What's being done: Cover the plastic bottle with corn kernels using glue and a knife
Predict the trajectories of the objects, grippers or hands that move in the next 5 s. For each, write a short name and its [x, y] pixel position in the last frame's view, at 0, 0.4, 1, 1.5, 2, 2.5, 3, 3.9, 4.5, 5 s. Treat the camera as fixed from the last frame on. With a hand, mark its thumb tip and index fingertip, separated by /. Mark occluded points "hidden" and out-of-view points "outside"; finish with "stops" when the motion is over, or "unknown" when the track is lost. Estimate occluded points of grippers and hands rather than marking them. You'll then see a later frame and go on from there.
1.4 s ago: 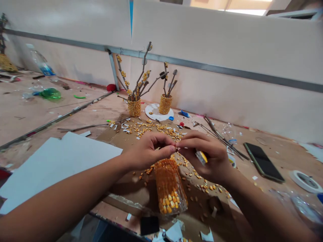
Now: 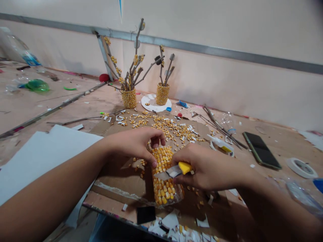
yellow utility knife: [180, 169] [178, 166] [183, 160] [188, 132] [191, 131] [190, 128] [185, 128] [190, 147] [190, 133] [179, 143]
yellow corn kernel: hidden hidden hidden hidden hidden hidden [172, 134] [172, 136] [169, 141] [166, 134]
left hand: [157, 168]/[163, 147] [157, 168]/[163, 148] [157, 166]/[163, 148] [161, 135]/[159, 135] [161, 121]/[150, 131] [164, 130]/[160, 131] [170, 137]/[169, 139] [170, 138]/[171, 137] [170, 143]/[168, 141] [168, 136]/[166, 134]
right hand: [176, 181]/[178, 179] [176, 181]/[178, 179] [180, 170]/[184, 171] [190, 137]/[192, 140] [189, 138]/[192, 139] [183, 134]/[186, 138] [169, 135]/[170, 141] [175, 141]/[170, 137] [167, 142]/[172, 144] [169, 147]/[180, 149]

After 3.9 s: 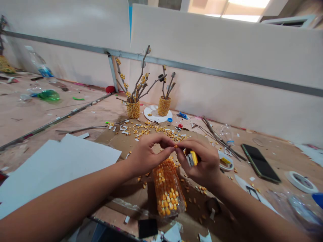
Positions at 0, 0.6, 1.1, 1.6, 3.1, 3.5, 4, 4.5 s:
yellow utility knife: [193, 158] [192, 145] [183, 153] [182, 154] [195, 164] [187, 197] [186, 189] [181, 187]
left hand: [174, 149]/[175, 148] [174, 153]/[172, 152] [173, 147]/[171, 145] [176, 150]/[171, 147] [174, 166]/[173, 149] [161, 181]/[170, 157] [163, 178]/[171, 158] [164, 178]/[170, 158]
right hand: [178, 151]/[174, 147] [172, 152]/[176, 154] [174, 157]/[183, 159] [173, 157]/[183, 160] [185, 171]/[182, 170] [198, 200]/[192, 203] [197, 194]/[185, 195] [191, 196]/[186, 194]

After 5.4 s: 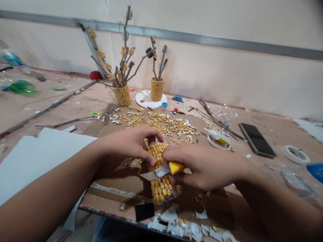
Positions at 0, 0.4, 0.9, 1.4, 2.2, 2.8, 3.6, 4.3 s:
yellow utility knife: [171, 168] [197, 116] [184, 125] [178, 130] [187, 124] [176, 137] [193, 116] [187, 177]
left hand: [155, 166]/[163, 145] [158, 146]/[161, 137] [150, 121]/[150, 125] [145, 122]/[148, 121] [162, 137]/[163, 139] [166, 137]/[158, 135] [165, 139]/[158, 138] [159, 157]/[165, 140]
right hand: [176, 178]/[173, 178] [191, 122]/[190, 125] [183, 130]/[185, 133] [178, 135]/[179, 136] [162, 135]/[165, 138] [165, 143]/[179, 141] [175, 117]/[185, 129] [187, 182]/[187, 192]

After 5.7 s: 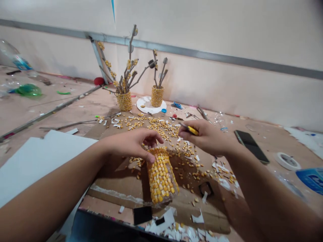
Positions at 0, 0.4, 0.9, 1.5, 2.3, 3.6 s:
yellow utility knife: [191, 130] [186, 127] [192, 124] [194, 121] [175, 135] [175, 132]
yellow corn kernel: hidden hidden hidden hidden [165, 129] [165, 120]
left hand: [156, 161]/[162, 145] [155, 132]/[154, 133] [137, 128]/[140, 132] [153, 132]/[150, 136] [170, 127]/[162, 135] [166, 121]/[161, 130]
right hand: [181, 136]/[184, 140] [187, 131]/[186, 133] [185, 126]/[193, 132] [184, 119]/[195, 128] [175, 135]/[165, 130] [171, 127]/[175, 138]

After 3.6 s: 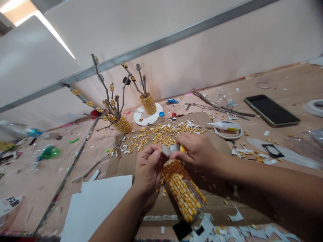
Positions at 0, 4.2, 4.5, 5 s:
yellow utility knife: [179, 149] [193, 126] [192, 129] [203, 129]
right hand: [171, 151]/[182, 149] [185, 133]/[191, 134] [186, 133]/[193, 136] [184, 133]/[203, 137]

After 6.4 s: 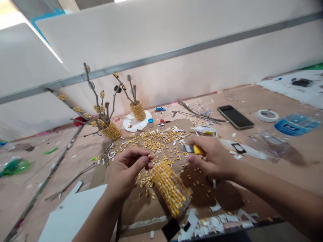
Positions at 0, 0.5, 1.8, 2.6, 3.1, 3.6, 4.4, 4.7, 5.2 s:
yellow utility knife: [195, 149] [182, 157] [180, 172] [183, 156] [188, 163] [190, 160] [187, 169] [186, 162] [183, 163]
yellow corn kernel: [150, 158] [163, 155] [168, 169] [168, 174] [171, 162] hidden hidden hidden hidden
left hand: [151, 158]/[148, 155] [164, 155]/[161, 154] [170, 169]/[166, 171] [169, 173]/[167, 175] [170, 165]/[170, 167] [158, 155]/[156, 148] [168, 174]/[165, 164] stops
right hand: [184, 156]/[191, 153] [174, 162]/[179, 158] [175, 187]/[183, 171] [177, 163]/[186, 161] [172, 166]/[173, 166] [180, 168]/[182, 171] [183, 179]/[188, 182] [181, 177]/[182, 174] [180, 179]/[179, 170]

